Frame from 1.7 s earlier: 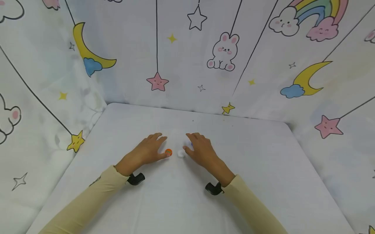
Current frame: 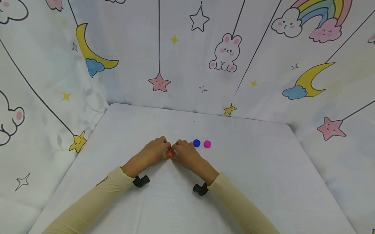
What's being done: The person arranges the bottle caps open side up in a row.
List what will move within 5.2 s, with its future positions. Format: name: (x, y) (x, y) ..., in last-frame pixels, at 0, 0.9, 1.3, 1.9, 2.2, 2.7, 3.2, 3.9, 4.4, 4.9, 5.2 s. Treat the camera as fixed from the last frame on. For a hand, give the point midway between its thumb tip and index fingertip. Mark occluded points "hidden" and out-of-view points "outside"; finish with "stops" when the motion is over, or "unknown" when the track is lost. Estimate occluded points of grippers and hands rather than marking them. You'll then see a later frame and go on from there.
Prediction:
orange bottle cap: (170, 153) (170, 151) (171, 149) (172, 148) (172, 144) (172, 143) (173, 144) (171, 152) stops
left hand: (169, 155) (170, 151) (171, 151) (172, 149) (171, 146) (170, 145) (171, 145) (170, 154) stops
right hand: (172, 154) (172, 152) (174, 151) (175, 150) (174, 146) (172, 145) (174, 146) (173, 154) stops

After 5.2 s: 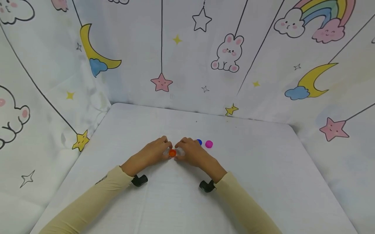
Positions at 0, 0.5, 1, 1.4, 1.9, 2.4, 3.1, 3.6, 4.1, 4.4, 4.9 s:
white bottle cap: (182, 153) (182, 153) (185, 154) (185, 154) (185, 154) (185, 154) (186, 151) (187, 150) (187, 147) stops
left hand: (171, 154) (180, 154) (184, 155) (185, 156) (185, 156) (185, 155) (187, 153) (187, 151) (187, 147) stops
right hand: (176, 154) (186, 153) (188, 157) (187, 157) (186, 157) (186, 157) (188, 155) (189, 154) (190, 150) stops

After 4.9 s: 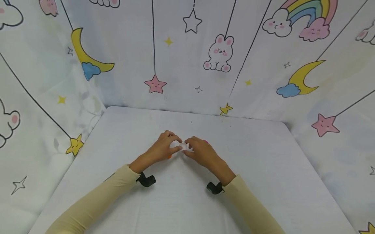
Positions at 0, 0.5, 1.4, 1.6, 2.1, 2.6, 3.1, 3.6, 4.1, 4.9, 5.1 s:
white bottle cap: (183, 146) (182, 151) (181, 154) stops
left hand: (182, 147) (181, 152) (181, 155) (181, 155) (181, 155) (189, 146) (195, 143) stops
right hand: (185, 149) (184, 154) (183, 156) (183, 156) (184, 155) (193, 145) (196, 144) stops

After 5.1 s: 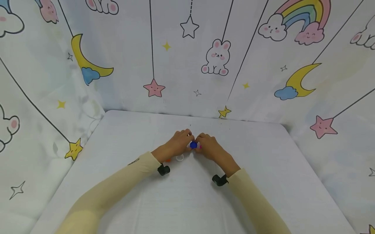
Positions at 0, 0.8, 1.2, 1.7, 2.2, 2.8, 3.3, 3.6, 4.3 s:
blue bottle cap: (193, 145) (195, 147) (193, 144) (194, 143) (194, 146) (193, 153) (192, 156) stops
left hand: (194, 147) (195, 148) (193, 146) (192, 144) (193, 146) (192, 155) (192, 159) (191, 159) (195, 152)
right hand: (196, 147) (197, 150) (196, 146) (195, 146) (195, 149) (195, 157) (194, 159) (193, 160) (203, 150)

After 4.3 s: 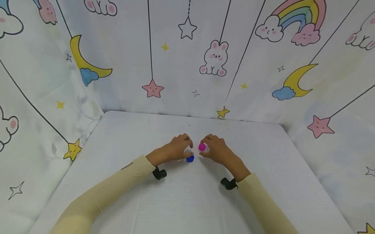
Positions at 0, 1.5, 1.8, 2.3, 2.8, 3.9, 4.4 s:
left hand: (194, 152) (203, 148) (203, 148) (203, 147) (205, 149) (205, 147) (204, 150)

